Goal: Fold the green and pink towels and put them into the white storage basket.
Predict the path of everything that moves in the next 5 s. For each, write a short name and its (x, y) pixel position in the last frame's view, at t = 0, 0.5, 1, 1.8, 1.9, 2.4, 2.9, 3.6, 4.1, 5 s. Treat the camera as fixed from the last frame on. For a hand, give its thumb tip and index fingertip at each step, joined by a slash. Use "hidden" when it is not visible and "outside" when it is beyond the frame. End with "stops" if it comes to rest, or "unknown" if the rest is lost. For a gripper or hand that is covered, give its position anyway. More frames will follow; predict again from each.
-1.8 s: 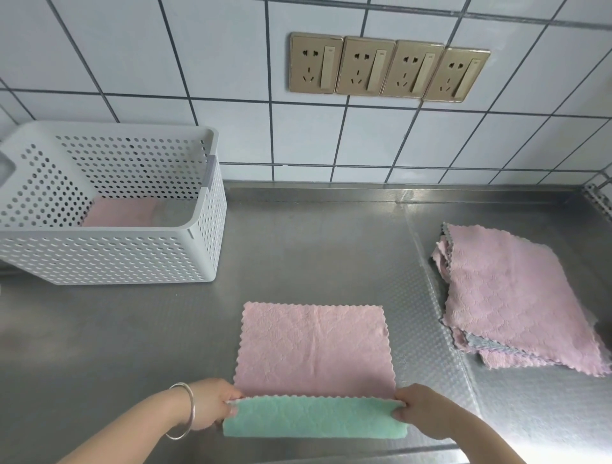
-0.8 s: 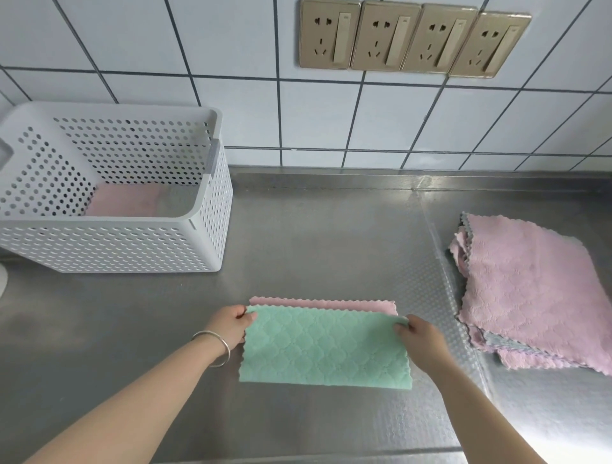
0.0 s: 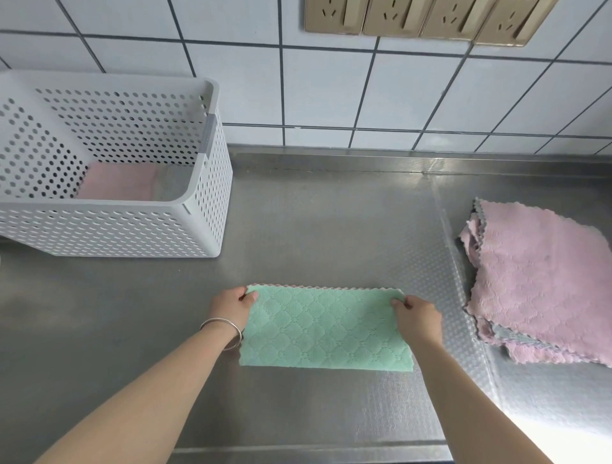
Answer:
green and pink towel: (325, 327) (325, 326) (324, 324) (322, 323) (323, 323) (325, 324) (325, 326) (328, 332) (333, 325) (280, 322)
left hand: (253, 291)/(246, 291) (250, 288)/(243, 285) (250, 285)/(243, 281) (293, 328)/(282, 300) (291, 329)/(281, 298) (311, 340)/(299, 296) (291, 345)/(275, 306) (291, 333)/(278, 306) (335, 356)/(338, 316) (251, 293)/(254, 302)
right hand: (398, 300)/(399, 317) (396, 293)/(398, 297) (395, 292)/(398, 297) (355, 328)/(367, 302) (358, 331)/(372, 300) (392, 327)/(405, 305) (394, 315)/(396, 324) (398, 326)/(402, 329) (389, 314)/(397, 326) (297, 378)/(287, 319)

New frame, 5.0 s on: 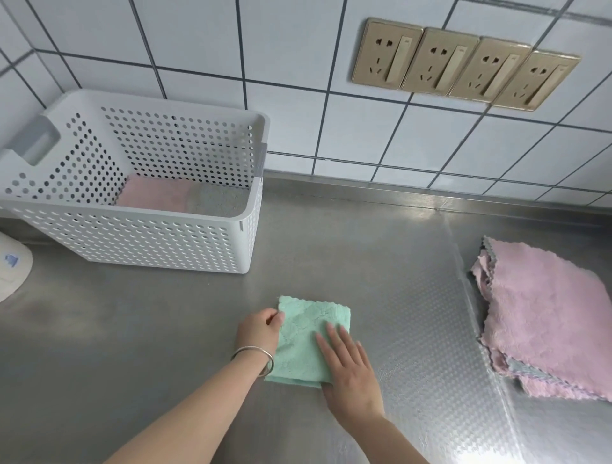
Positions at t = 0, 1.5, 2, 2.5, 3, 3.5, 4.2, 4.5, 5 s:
green and pink towel: (306, 342) (313, 341) (311, 345) (309, 345) (322, 338) (302, 263) (191, 167) (217, 199) (224, 212)
left hand: (279, 311)/(281, 321) (311, 354)/(307, 324) (312, 354)/(310, 318) (282, 341)/(266, 336) (301, 327)/(319, 336) (238, 247)/(250, 269) (159, 155)/(144, 159) (188, 189)/(183, 192) (201, 199)/(195, 204)
right hand: (321, 400)/(313, 339) (325, 337)/(335, 317) (320, 345)/(333, 315) (347, 351)/(348, 342) (354, 341)/(347, 335) (343, 247)/(330, 264) (220, 157)/(225, 164) (247, 191)/(250, 195) (253, 197)/(255, 200)

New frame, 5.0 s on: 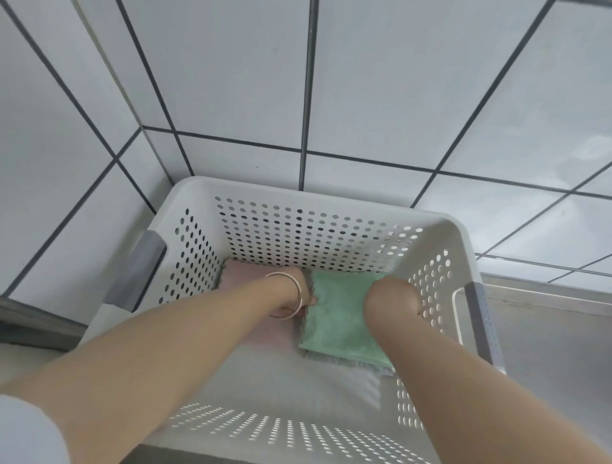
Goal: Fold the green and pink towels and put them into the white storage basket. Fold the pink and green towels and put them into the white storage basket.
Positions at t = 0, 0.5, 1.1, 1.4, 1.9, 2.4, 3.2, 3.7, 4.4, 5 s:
green and pink towel: (342, 317) (344, 322) (348, 318) (346, 319) (379, 351) stops
left hand: (316, 302)/(306, 305) (317, 309)/(305, 305) (343, 348)/(352, 295) (341, 348)/(351, 294) (547, 328)/outside outside outside outside outside unknown
right hand: (391, 308)/(386, 303) (389, 314)/(386, 307) (353, 329)/(373, 291) (353, 325)/(368, 292) (585, 292)/(590, 279) outside outside outside outside outside

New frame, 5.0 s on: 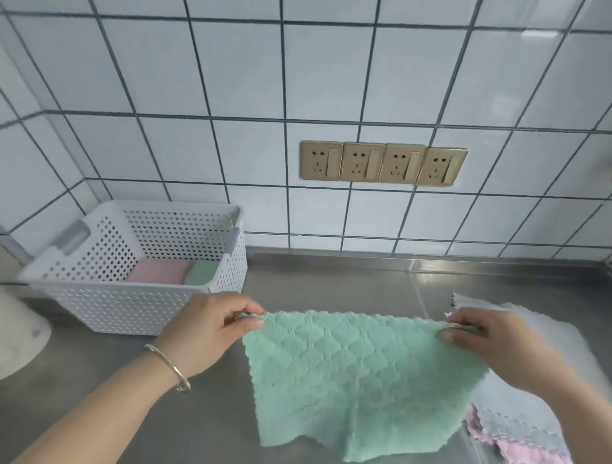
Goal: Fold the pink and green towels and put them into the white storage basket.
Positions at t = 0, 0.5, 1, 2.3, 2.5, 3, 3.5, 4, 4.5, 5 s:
pink and green towel: (356, 381) (322, 385) (326, 393) (322, 381) (322, 380) (323, 378) (323, 379) (322, 388) (312, 434) (311, 426)
left hand: (265, 321)/(269, 322) (259, 305)/(262, 306) (272, 302)/(270, 296) (303, 414)/(297, 383) (284, 415)/(277, 382) (267, 457)/(272, 437) (239, 432)/(259, 405) (236, 428)/(257, 421) outside (235, 428)/(220, 427)
right hand: (439, 333)/(449, 342) (379, 309)/(373, 307) (373, 314)/(372, 305) (325, 423)/(337, 395) (358, 424)/(376, 404) (382, 463)/(377, 447) outside/(380, 446) (398, 459)/(389, 462) outside (393, 446)/(396, 456)

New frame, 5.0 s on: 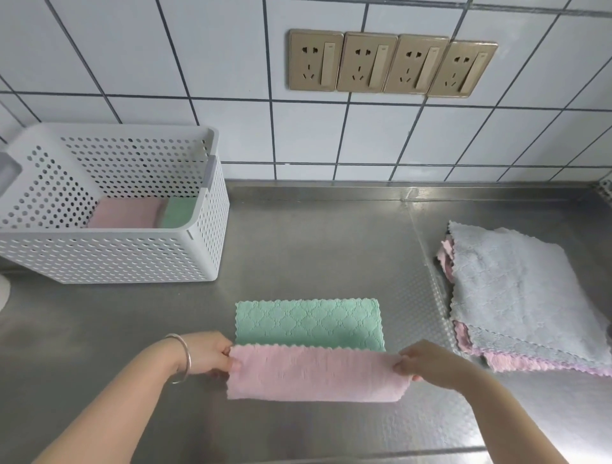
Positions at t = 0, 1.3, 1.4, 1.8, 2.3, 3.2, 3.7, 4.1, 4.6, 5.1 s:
pink and green towel: (314, 356) (311, 338) (310, 339) (310, 338) (308, 335) (309, 338) (311, 339) (315, 340) (318, 338) (290, 331)
left hand: (239, 366)/(225, 368) (238, 315)/(237, 319) (238, 316)/(236, 319) (238, 316)/(235, 320) (256, 335)/(254, 316) (294, 368)/(289, 334) (290, 367)/(288, 335) (322, 368)/(314, 335) (329, 365)/(331, 319) (307, 307)/(298, 326)
right hand: (396, 369)/(400, 378) (376, 306)/(380, 306) (377, 307)/(382, 308) (376, 308)/(381, 316) (357, 338)/(361, 320) (319, 363)/(329, 335) (353, 361)/(362, 339) (377, 349)/(393, 330) (380, 360)/(375, 354) (310, 351)/(306, 344)

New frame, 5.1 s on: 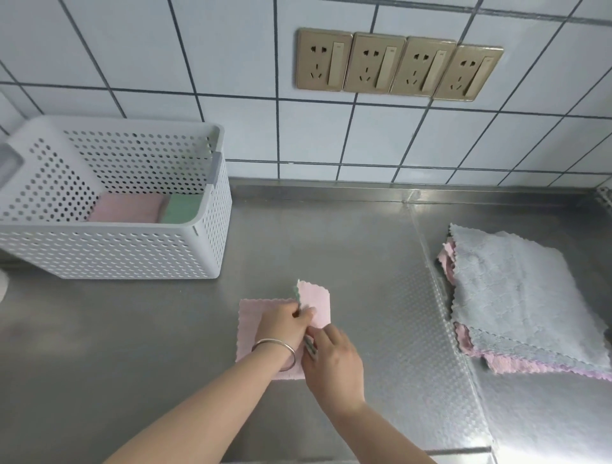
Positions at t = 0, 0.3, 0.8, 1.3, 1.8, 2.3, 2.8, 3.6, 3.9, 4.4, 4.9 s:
pink and green towel: (292, 330) (283, 333) (268, 338) (271, 335) (272, 336) (272, 337) (278, 335) (274, 337) (273, 338) (283, 353) (291, 324)
left hand: (309, 306)/(300, 325) (266, 318)/(265, 328) (241, 326)/(233, 340) (247, 318)/(241, 305) (250, 320)/(245, 315) (249, 323)/(240, 310) (275, 342)/(264, 313) (275, 324)/(267, 303) (239, 343)/(234, 342) (256, 353)/(248, 361) (255, 320)/(253, 337)
right hand: (312, 350)/(308, 343) (294, 386)/(291, 341) (300, 397)/(284, 337) (302, 398)/(291, 333) (303, 379)/(288, 343) (296, 381)/(293, 338) (288, 340)/(296, 313) (285, 335)/(289, 306) (315, 334)/(322, 317) (313, 347)/(310, 357) (326, 309)/(332, 331)

